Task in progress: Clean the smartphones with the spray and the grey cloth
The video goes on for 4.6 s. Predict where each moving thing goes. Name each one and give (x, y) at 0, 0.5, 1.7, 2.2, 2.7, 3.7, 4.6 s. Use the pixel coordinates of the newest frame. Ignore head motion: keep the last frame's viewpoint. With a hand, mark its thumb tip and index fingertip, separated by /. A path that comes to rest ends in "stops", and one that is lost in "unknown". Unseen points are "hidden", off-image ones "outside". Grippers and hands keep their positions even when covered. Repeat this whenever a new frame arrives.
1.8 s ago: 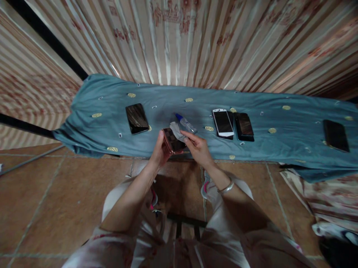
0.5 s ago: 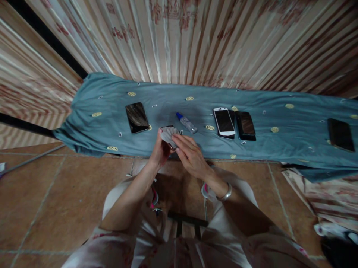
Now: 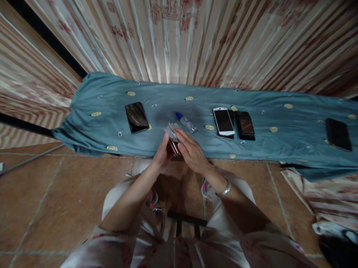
rose-gold checkered flip phone: (173, 144) (167, 138) (172, 135) (176, 136) (174, 138) (174, 133) (177, 132)
grey cleaning cloth: (172, 131) (172, 133) (178, 129) (184, 126) (180, 129) (179, 124) (183, 124)
left hand: (167, 131)/(178, 130) (157, 126)/(172, 128) (166, 130)/(168, 133) (173, 135)/(175, 134) (175, 135)/(174, 135) (169, 131)/(174, 130) (171, 132)/(175, 130)
right hand: (178, 145)/(171, 131) (178, 144)/(171, 134) (184, 139)/(182, 130) (188, 135)/(186, 127) (189, 139)/(182, 126) (185, 140)/(186, 121) (185, 140)/(187, 122)

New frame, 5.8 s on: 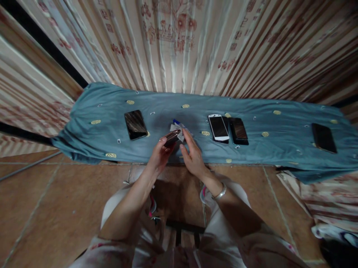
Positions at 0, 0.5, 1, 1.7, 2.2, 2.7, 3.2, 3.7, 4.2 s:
rose-gold checkered flip phone: (172, 138) (172, 138) (174, 141) (171, 140) (169, 143) (167, 139) (164, 137) (168, 138) (170, 138)
grey cleaning cloth: (178, 131) (181, 134) (180, 133) (179, 131) (170, 133) (176, 132) (172, 143) (173, 147) (175, 147)
left hand: (166, 137)/(171, 135) (165, 140)/(169, 136) (169, 144)/(173, 141) (169, 143)/(173, 142) (167, 142)/(170, 142) (166, 142)/(170, 144) (164, 141)/(167, 142) (172, 143)/(174, 143) (173, 143)/(175, 144)

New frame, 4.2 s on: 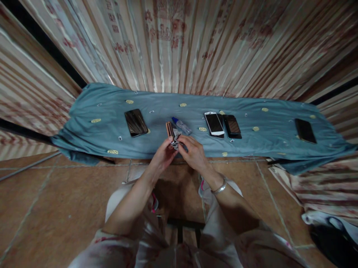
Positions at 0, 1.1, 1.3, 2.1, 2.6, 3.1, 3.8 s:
rose-gold checkered flip phone: (171, 132) (165, 132) (167, 131) (164, 130) (165, 132) (166, 130) (169, 131)
grey cleaning cloth: (176, 140) (171, 138) (172, 137) (175, 137) (173, 134) (176, 132) (175, 136)
left hand: (173, 137)/(175, 138) (169, 136)/(171, 137) (170, 136)/(172, 137) (166, 134)/(169, 136) (172, 134)/(173, 135) (170, 133)/(173, 135) (172, 136)/(174, 137)

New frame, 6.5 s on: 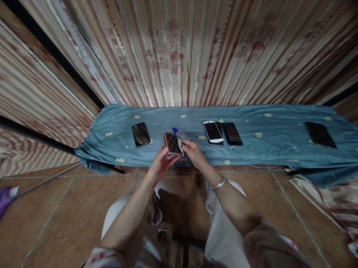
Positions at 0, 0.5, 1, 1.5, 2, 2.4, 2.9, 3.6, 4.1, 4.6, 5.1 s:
rose-gold checkered flip phone: (172, 143) (170, 146) (166, 147) (163, 145) (165, 145) (166, 146) (166, 145) (171, 151) (172, 153) (179, 158) (184, 161)
grey cleaning cloth: (181, 144) (178, 150) (176, 152) (174, 154) (174, 157) (175, 155) (177, 154) (181, 153) (180, 150) (183, 151) (186, 152)
left hand: (169, 147)/(170, 144) (165, 146)/(168, 146) (162, 144)/(167, 145) (169, 147)/(158, 136) (172, 148)/(154, 139) (173, 150)/(156, 139) (172, 149)/(155, 138) (181, 161)/(161, 137) (178, 165)/(165, 138) (180, 166)/(174, 142) (182, 169)/(180, 145)
right hand: (177, 145)/(174, 143) (176, 148)/(173, 148) (174, 151)/(173, 153) (173, 153)/(172, 155) (172, 156)/(169, 155) (175, 154)/(169, 152) (175, 152)/(171, 149) (177, 151)/(174, 149) (179, 148)/(177, 147) (180, 149)/(178, 148) (180, 147)/(180, 149)

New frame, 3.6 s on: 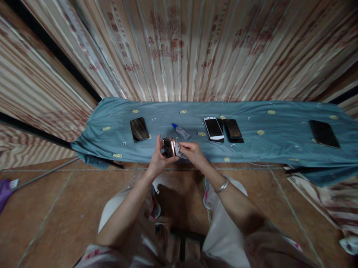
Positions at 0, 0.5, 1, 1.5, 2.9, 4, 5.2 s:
rose-gold checkered flip phone: (169, 147) (171, 150) (178, 155) (183, 157) (181, 156) (172, 151) (171, 149)
left hand: (179, 157)/(160, 133) (176, 162)/(164, 133) (179, 163)/(173, 138) (180, 166)/(179, 141) (178, 164)/(178, 141) (176, 161)/(165, 134) (178, 158)/(159, 135)
right hand: (176, 147)/(173, 145) (178, 144)/(176, 143) (178, 146)/(177, 144) (179, 143)/(179, 146) (181, 144)/(183, 148) (178, 147)/(177, 148) (178, 142)/(174, 142)

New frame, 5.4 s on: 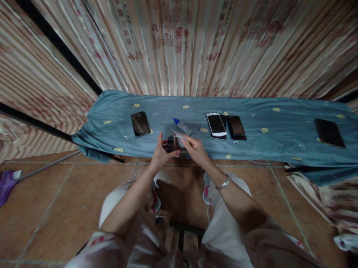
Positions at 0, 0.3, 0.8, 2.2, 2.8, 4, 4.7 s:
rose-gold checkered flip phone: (173, 144) (171, 142) (174, 147) (180, 142) (179, 141) (176, 144) (174, 141)
grey cleaning cloth: (181, 138) (174, 142) (177, 141) (187, 151) (188, 149) (183, 141) (187, 142)
left hand: (180, 151)/(161, 132) (177, 149)/(159, 133) (182, 155)/(165, 131) (185, 154)/(170, 125) (188, 153)/(167, 125) (182, 152)/(170, 126) (180, 149)/(163, 126)
right hand: (181, 139)/(175, 136) (178, 143)/(172, 142) (178, 141)/(175, 137) (179, 144)/(178, 146) (178, 144)/(178, 145) (183, 138)/(181, 140) (182, 133)/(182, 139)

